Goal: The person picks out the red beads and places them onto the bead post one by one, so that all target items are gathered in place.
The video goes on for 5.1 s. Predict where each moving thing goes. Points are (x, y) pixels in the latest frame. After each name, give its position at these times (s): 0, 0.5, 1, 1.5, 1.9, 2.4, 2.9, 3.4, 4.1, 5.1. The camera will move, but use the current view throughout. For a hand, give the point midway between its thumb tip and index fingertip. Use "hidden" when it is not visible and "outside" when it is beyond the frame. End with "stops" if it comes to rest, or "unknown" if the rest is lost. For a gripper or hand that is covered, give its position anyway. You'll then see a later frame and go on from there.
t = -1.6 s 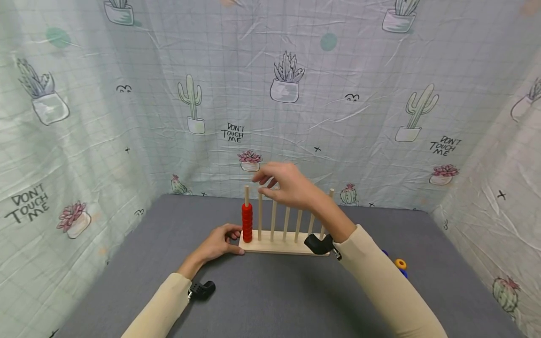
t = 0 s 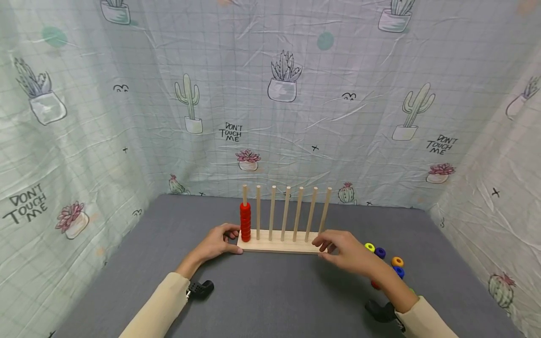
red bead: (375, 285) (375, 285) (375, 285) (378, 281) (374, 277) (374, 278) (362, 271) (342, 260) (316, 245) (278, 218)
right hand: (315, 252) (345, 259) (365, 273) (371, 284) (368, 283) (371, 282) (359, 275) (338, 264) (314, 248) (275, 220)

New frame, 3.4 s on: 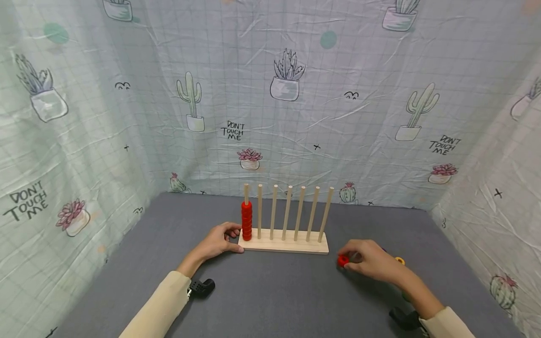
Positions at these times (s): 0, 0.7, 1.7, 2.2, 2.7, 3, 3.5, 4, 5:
red bead: (343, 260) (317, 245) (279, 217) (263, 203) (254, 188) (250, 181) (248, 179) (247, 181) (247, 184)
right hand: (339, 264) (315, 248) (276, 220) (260, 205) (250, 190) (246, 183) (244, 182) (243, 182) (244, 186)

